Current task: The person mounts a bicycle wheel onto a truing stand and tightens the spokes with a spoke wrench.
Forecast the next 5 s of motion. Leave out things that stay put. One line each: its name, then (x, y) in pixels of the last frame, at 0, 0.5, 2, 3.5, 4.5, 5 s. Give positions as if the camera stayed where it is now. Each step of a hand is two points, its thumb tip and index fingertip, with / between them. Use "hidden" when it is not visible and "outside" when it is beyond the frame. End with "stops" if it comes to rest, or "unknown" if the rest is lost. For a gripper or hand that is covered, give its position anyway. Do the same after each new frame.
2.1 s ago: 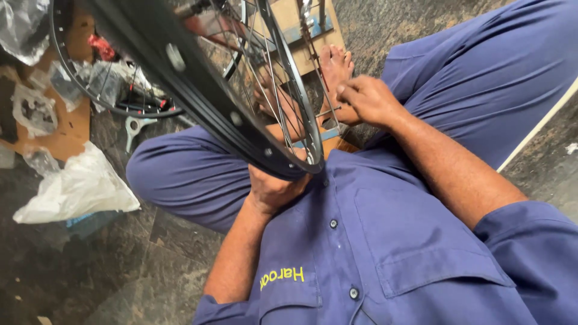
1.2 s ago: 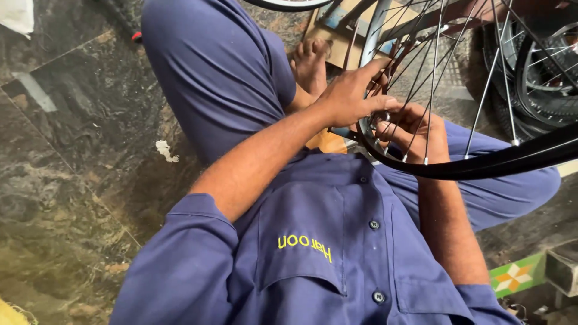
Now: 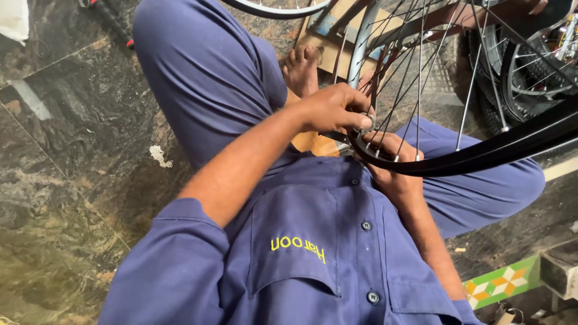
black spoked bicycle wheel: (465, 77) (463, 77) (491, 85) (480, 78) (479, 81) (501, 70)
round silver spoke wrench: (367, 123) (369, 123) (368, 127) (367, 101) (370, 129) (386, 146)
left hand: (371, 127)/(369, 121) (376, 124)/(374, 113) (381, 129)/(380, 75) (379, 117)/(379, 103) (378, 138)/(370, 125) (388, 151)/(398, 141)
right hand: (356, 153)/(369, 136) (357, 150)/(371, 139) (367, 161)/(373, 148) (421, 167)/(431, 165) (389, 173)/(393, 165) (410, 182)/(421, 175)

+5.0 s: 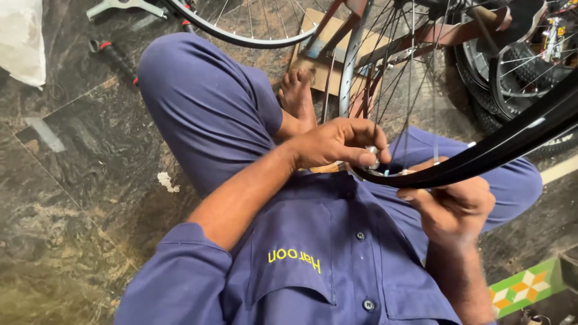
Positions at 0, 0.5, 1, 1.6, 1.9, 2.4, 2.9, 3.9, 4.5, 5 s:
black spoked bicycle wheel: (456, 81) (447, 83) (440, 92) (458, 81) (443, 84) (441, 83) (392, 76) (458, 101) (461, 108) (461, 108)
round silver spoke wrench: (371, 157) (362, 153) (359, 139) (358, 137) (352, 140) (352, 138) (344, 143) (341, 120) (357, 122) (371, 123)
left hand: (373, 162)/(383, 152) (365, 111)/(362, 105) (364, 120)/(364, 114) (358, 140)/(359, 128) (360, 135)/(365, 125) (359, 147)/(356, 131) (349, 149)/(343, 144) (394, 160)/(388, 156) (344, 177)/(341, 168) (347, 176)/(338, 170)
right hand: (398, 190)/(406, 182) (369, 155)/(363, 137) (351, 148)/(361, 133) (361, 164)/(367, 150) (354, 161)/(362, 152) (353, 167)/(364, 160) (352, 176)/(354, 165) (343, 123)/(349, 115) (379, 126)/(375, 127) (372, 121)/(372, 106)

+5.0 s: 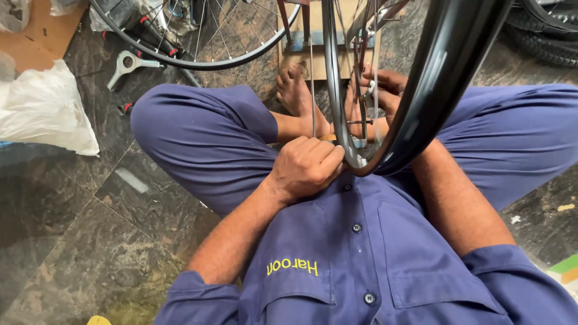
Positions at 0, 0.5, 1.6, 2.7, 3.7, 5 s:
black spoked bicycle wheel: (406, 72) (407, 52) (417, 43) (402, 46) (410, 35) (408, 34)
round silver spoke wrench: (372, 90) (364, 106) (355, 109) hidden (356, 115) (353, 106)
left hand: (344, 162)/(333, 159) (337, 89)/(318, 61) (361, 91)/(353, 71) (360, 95)/(345, 90) (361, 88)/(342, 47) (351, 77)/(335, 45)
right hand: (372, 88)/(368, 71) (369, 106)/(362, 88) (351, 106)/(357, 97) (342, 124)/(348, 107) (363, 116)/(360, 107) (356, 106)/(353, 91)

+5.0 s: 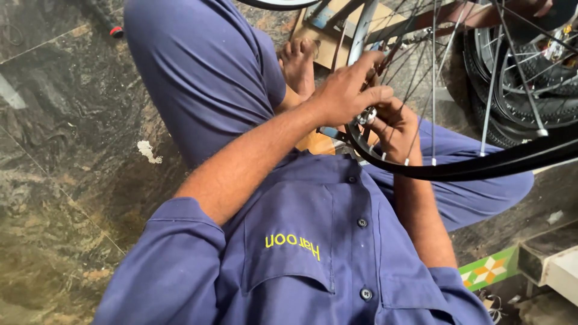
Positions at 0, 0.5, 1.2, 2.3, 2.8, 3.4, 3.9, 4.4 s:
black spoked bicycle wheel: (461, 81) (460, 81) (464, 86) (468, 76) (479, 76) (547, 112) (390, 58) (390, 58)
round silver spoke wrench: (366, 116) (365, 116) (371, 121) (365, 116) (359, 139) (376, 127) (390, 116) (385, 115)
left hand: (390, 91)/(383, 53) (388, 94)/(382, 61) (398, 101)/(390, 74) (394, 100)/(389, 62) (401, 106)/(392, 90) (484, 183)/(478, 147) (356, 158)/(365, 155) (373, 176)/(365, 171)
right hand: (369, 117)/(372, 102) (374, 116)/(370, 101) (359, 116)/(372, 103) (353, 116)/(369, 130) (363, 147)/(358, 128) (378, 114)/(383, 104) (396, 113)/(403, 110) (390, 115)/(397, 109)

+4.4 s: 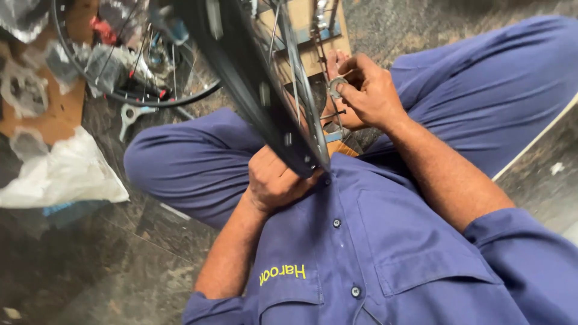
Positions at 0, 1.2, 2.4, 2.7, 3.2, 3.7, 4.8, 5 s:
black spoked bicycle wheel: (257, 77) (332, 26) (329, 26) (336, 23) (332, 20) (324, 21) (303, 19) (278, 36)
round silver spoke wrench: (337, 88) (327, 96) (321, 103) (328, 86) (321, 102) (318, 99) (348, 117) (312, 122)
left hand: (319, 164)/(307, 166) (309, 72)/(302, 45) (305, 74)/(295, 51) (303, 72)/(307, 67) (307, 69)/(310, 63) (307, 70)/(308, 65) (341, 96)/(315, 84) (308, 132)/(323, 108)
right hand: (339, 85)/(345, 73) (329, 93)/(328, 85) (323, 113)/(318, 97) (321, 86)/(317, 71) (321, 96)/(320, 83) (322, 96)/(316, 84) (329, 139)/(330, 124) (342, 138)/(342, 126)

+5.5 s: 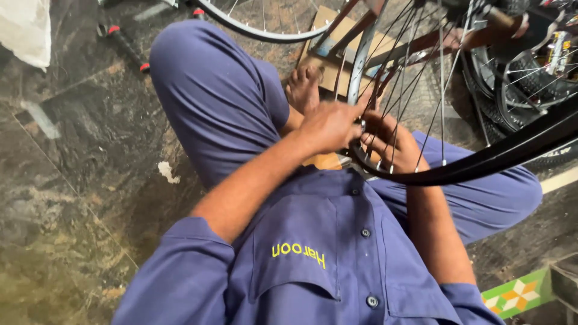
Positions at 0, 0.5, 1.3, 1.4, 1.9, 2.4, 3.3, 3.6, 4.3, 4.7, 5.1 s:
black spoked bicycle wheel: (461, 81) (455, 89) (457, 90) (459, 90) (459, 89) (455, 94) (452, 94) (389, 78) (430, 95) (411, 112) (411, 112)
round silver spoke wrench: (359, 126) (374, 129) (372, 141) (371, 141) (367, 142) (360, 129) (366, 149) (345, 139) (369, 128) (381, 122) (381, 129)
left hand: (366, 126)/(370, 96) (373, 112)/(371, 105) (374, 133)/(364, 115) (375, 136)/(369, 118) (371, 155)/(372, 137) (368, 139)/(366, 120) (373, 155)/(378, 135) (351, 149)/(352, 134) (416, 190)/(402, 173) (338, 164)/(332, 161) (343, 166)/(336, 161)
right hand: (366, 138)/(364, 121) (378, 137)/(377, 117) (362, 165)/(374, 154) (364, 167)/(373, 158) (378, 180)/(390, 169) (370, 170)/(380, 160) (377, 188)/(389, 177) (368, 175)/(365, 156) (379, 132)/(370, 124) (377, 128)/(383, 113) (377, 130)/(382, 118)

